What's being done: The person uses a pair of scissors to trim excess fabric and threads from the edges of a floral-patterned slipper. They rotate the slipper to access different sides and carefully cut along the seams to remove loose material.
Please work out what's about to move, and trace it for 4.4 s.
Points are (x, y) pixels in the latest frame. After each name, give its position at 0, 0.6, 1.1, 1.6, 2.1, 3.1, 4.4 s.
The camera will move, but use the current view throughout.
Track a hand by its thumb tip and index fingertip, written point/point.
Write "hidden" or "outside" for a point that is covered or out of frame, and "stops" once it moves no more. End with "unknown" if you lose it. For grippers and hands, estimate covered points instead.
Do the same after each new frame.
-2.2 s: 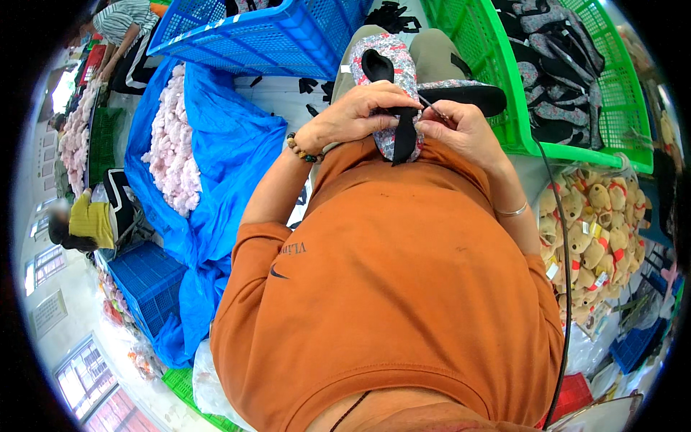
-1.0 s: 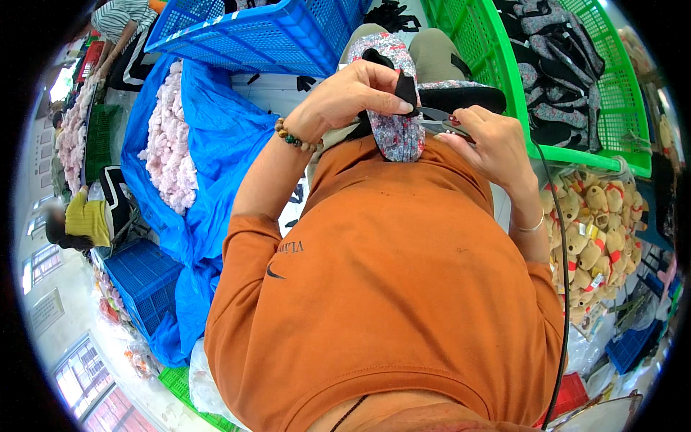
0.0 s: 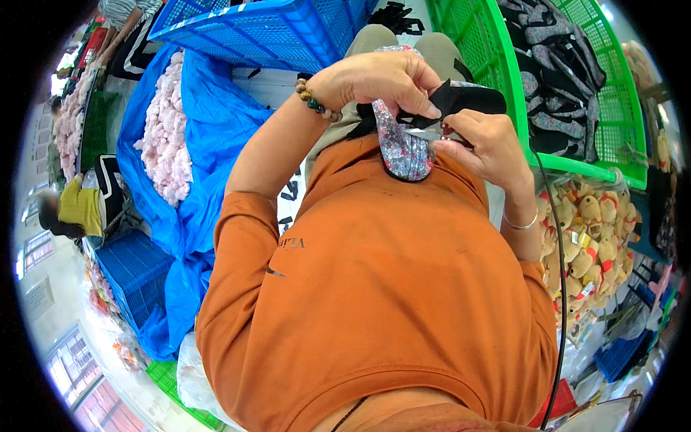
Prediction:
floral slipper with black trim: (397, 125) (402, 129) (402, 129) (406, 123) (407, 115) (380, 136) (375, 143)
scissors: (441, 132) (448, 138) (452, 136) (477, 112) (448, 127) (450, 112) (430, 125)
black fabric strip: (442, 97) (443, 99) (445, 99) (433, 84) (397, 55) hidden hidden
left hand: (435, 115)/(439, 115) (436, 116)/(442, 117) (440, 116)/(444, 116) (435, 89)/(442, 96) (395, 59)/(395, 48) (394, 126)/(383, 109) (396, 149)/(400, 138)
right hand: (437, 144)/(454, 131) (449, 151)/(461, 140) (454, 145)/(466, 137) (473, 123)/(479, 119) (426, 139)/(431, 127) (438, 120)/(446, 115) (425, 140)/(443, 115)

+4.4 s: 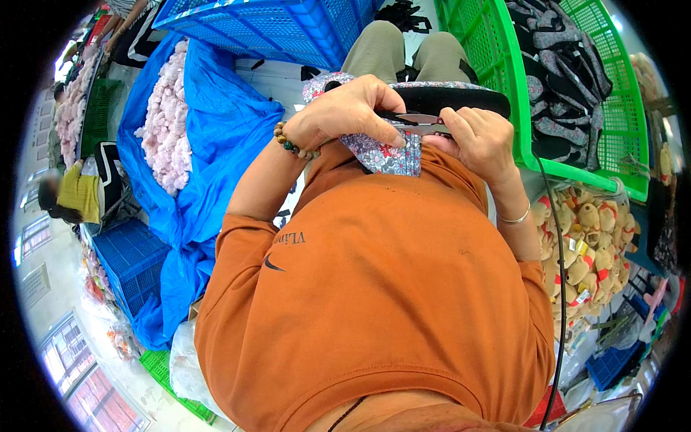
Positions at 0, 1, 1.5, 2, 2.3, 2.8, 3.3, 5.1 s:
floral slipper with black trim: (375, 140) (375, 140) (374, 137) (368, 137) (368, 136) (368, 134) (366, 133) (364, 129)
scissors: (432, 124) (444, 130) (436, 128) (429, 133) (419, 127) (441, 124) (425, 131) (410, 98)
left hand: (396, 147)/(401, 136) (406, 147)/(405, 134) (389, 119)/(393, 113) (380, 113)/(379, 113) (382, 115)/(379, 116) (380, 104)/(382, 106) (375, 93)/(379, 106) (364, 127)/(381, 85)
right hand: (426, 139)/(446, 115) (443, 139)/(459, 128) (432, 143)/(452, 135) (422, 147)/(442, 136) (412, 142)/(437, 133) (434, 137)/(454, 132) (418, 146)/(439, 134) (395, 113)/(407, 103)

